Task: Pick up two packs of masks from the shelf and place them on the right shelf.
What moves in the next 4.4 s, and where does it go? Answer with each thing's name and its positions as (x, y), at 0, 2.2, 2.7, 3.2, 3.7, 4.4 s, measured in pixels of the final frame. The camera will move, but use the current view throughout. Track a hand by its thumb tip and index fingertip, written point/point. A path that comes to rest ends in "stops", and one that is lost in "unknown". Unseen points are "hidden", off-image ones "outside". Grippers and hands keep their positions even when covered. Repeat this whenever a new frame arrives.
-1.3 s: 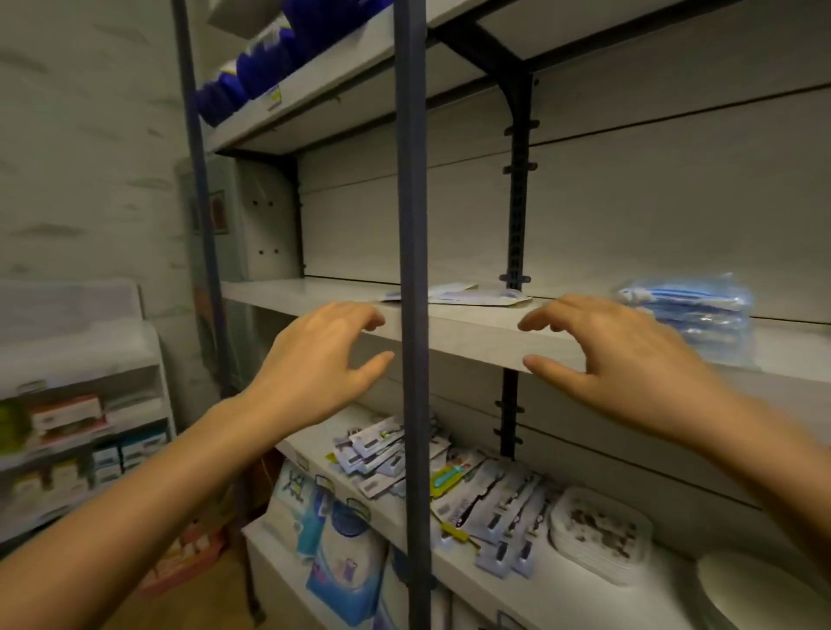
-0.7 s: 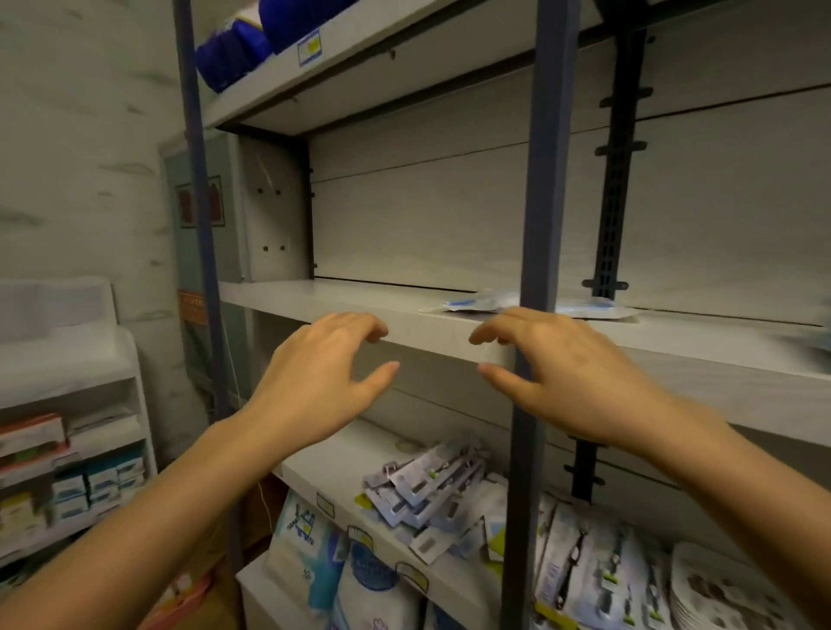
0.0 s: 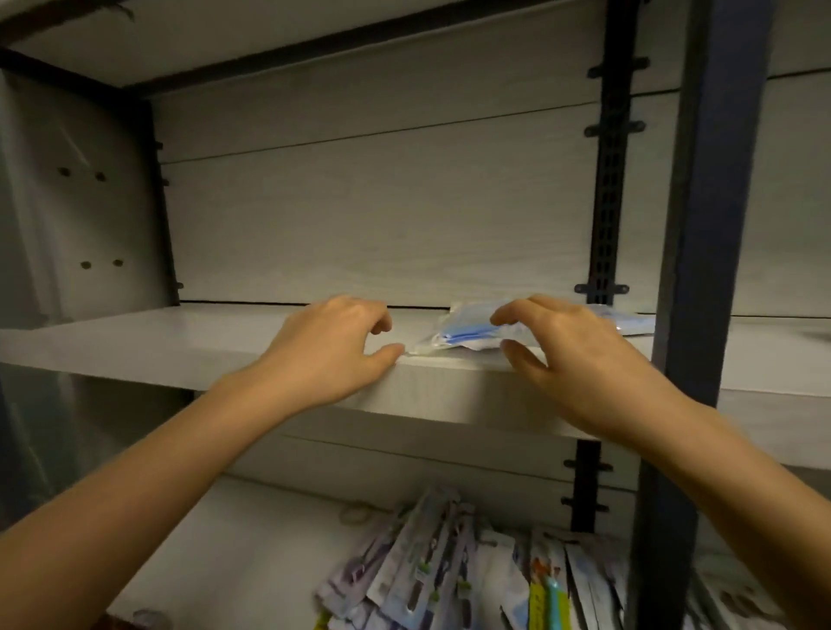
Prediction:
pack of blue face masks: (470, 329) (405, 271) (320, 288) (342, 352) (706, 498) hidden
pack of blue face masks: (610, 320) (573, 315) (523, 322) (598, 454) hidden hidden
left hand: (410, 336)/(396, 316) (390, 283)/(394, 274) (229, 311)/(325, 297) (262, 385)/(333, 337) unknown
right hand: (497, 333)/(482, 301) (568, 300)/(583, 298) (484, 306)/(520, 263) (538, 455)/(594, 329) unknown

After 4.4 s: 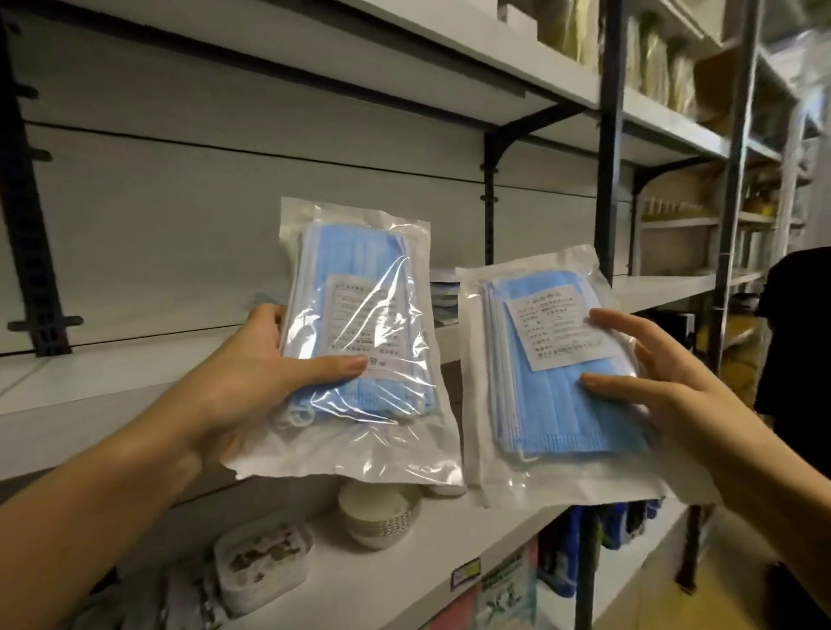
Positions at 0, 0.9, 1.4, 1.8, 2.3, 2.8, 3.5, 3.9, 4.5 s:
pack of blue face masks: (357, 338) (434, 267) (455, 249) (452, 257) (448, 267) stops
pack of blue face masks: (556, 373) (588, 267) (498, 258) (488, 271) stops
right hand: (575, 374)/(584, 306) (627, 263)/(585, 237) (525, 242)/(512, 238) (511, 257)/(502, 260) (529, 258)/(528, 279) (531, 262)/(511, 280) (545, 245)/(533, 236) (552, 242)/(527, 228) (351, 268)/(334, 297)

